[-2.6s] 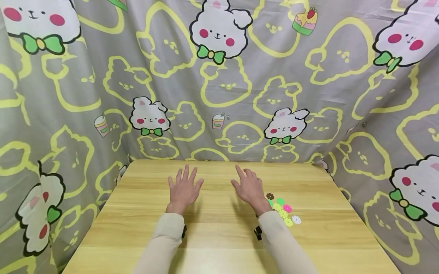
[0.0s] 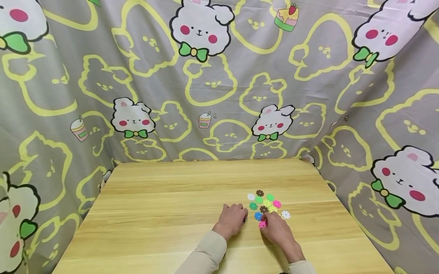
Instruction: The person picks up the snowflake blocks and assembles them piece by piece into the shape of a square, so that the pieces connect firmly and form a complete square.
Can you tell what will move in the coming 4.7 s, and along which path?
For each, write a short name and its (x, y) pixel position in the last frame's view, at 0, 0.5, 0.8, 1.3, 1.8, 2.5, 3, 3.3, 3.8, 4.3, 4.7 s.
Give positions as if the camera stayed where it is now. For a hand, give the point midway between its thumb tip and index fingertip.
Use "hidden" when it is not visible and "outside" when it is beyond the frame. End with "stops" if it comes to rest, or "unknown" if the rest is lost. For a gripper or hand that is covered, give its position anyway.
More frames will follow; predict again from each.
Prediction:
dark blue snowflake block: (244, 218) (240, 222) (237, 220) (224, 212) (214, 214) (210, 216) (208, 218) (209, 218) (209, 219) (205, 218) (203, 217)
pink snowflake block: (263, 224) (261, 225) (258, 223) (248, 219) (230, 216) (219, 215) (217, 216) (217, 216) (216, 218) (212, 217) (210, 216)
left hand: (245, 221) (241, 223) (238, 221) (224, 212) (213, 212) (209, 214) (208, 215) (209, 216) (208, 218) (204, 216) (203, 215)
right hand: (264, 229) (259, 229) (257, 228) (248, 222) (229, 219) (218, 219) (215, 219) (217, 220) (215, 222) (217, 219) (236, 213)

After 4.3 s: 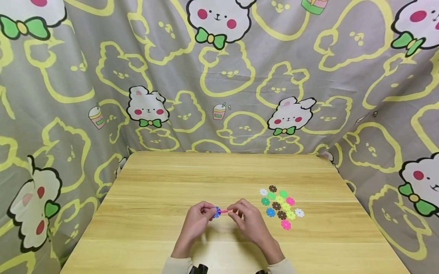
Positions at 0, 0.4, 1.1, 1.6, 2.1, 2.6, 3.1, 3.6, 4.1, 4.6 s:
light blue snowflake block: (271, 212) (271, 212) (271, 212) (271, 210) (271, 211) (272, 212) (261, 205) (243, 207) (234, 209) (234, 211)
right hand: (229, 214) (248, 209) (265, 209) (268, 211) (270, 214) (270, 216) (258, 206) (243, 207) (232, 208) (231, 209)

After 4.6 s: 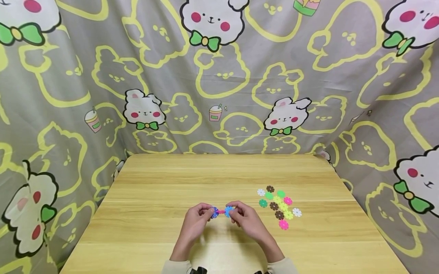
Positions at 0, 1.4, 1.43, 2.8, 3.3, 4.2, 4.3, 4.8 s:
light blue snowflake block: (230, 212) (228, 216) (228, 216) (225, 211) (223, 211) stops
left hand: (214, 211) (216, 215) (216, 215) (226, 212) (224, 211) unknown
right hand: (228, 210) (227, 215) (227, 215) (228, 212) (245, 211) (277, 219) (279, 221) (282, 223)

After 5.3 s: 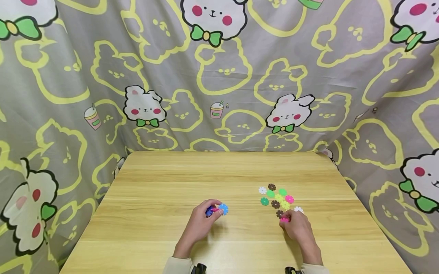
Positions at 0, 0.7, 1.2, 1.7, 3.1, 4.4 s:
pink snowflake block: (285, 220) (254, 206) (240, 204) (236, 206) (235, 208) (233, 209)
right hand: (283, 224) (255, 210) (240, 208) (235, 211) stops

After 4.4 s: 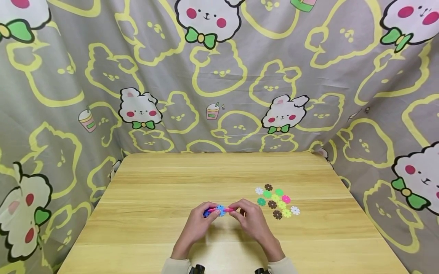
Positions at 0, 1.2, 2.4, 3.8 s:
brown snowflake block: (277, 214) (277, 214) (277, 215) (240, 207)
right hand: (230, 213) (277, 211) (280, 219) (241, 208)

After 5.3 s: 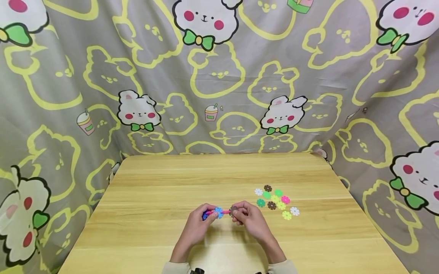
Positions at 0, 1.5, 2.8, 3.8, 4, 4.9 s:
dark blue snowflake block: (205, 216) (216, 238) (209, 239) (205, 238) stops
pink snowflake block: (211, 212) (220, 231) (208, 229) stops
light blue snowflake block: (219, 212) (224, 222) (210, 220) stops
pink snowflake block: (226, 212) (227, 215) (209, 211) stops
brown snowflake block: (234, 212) (229, 208) (210, 204) stops
left hand: (218, 213) (219, 209) (209, 206) stops
right hand: (233, 213) (231, 206) (269, 206) (284, 215) stops

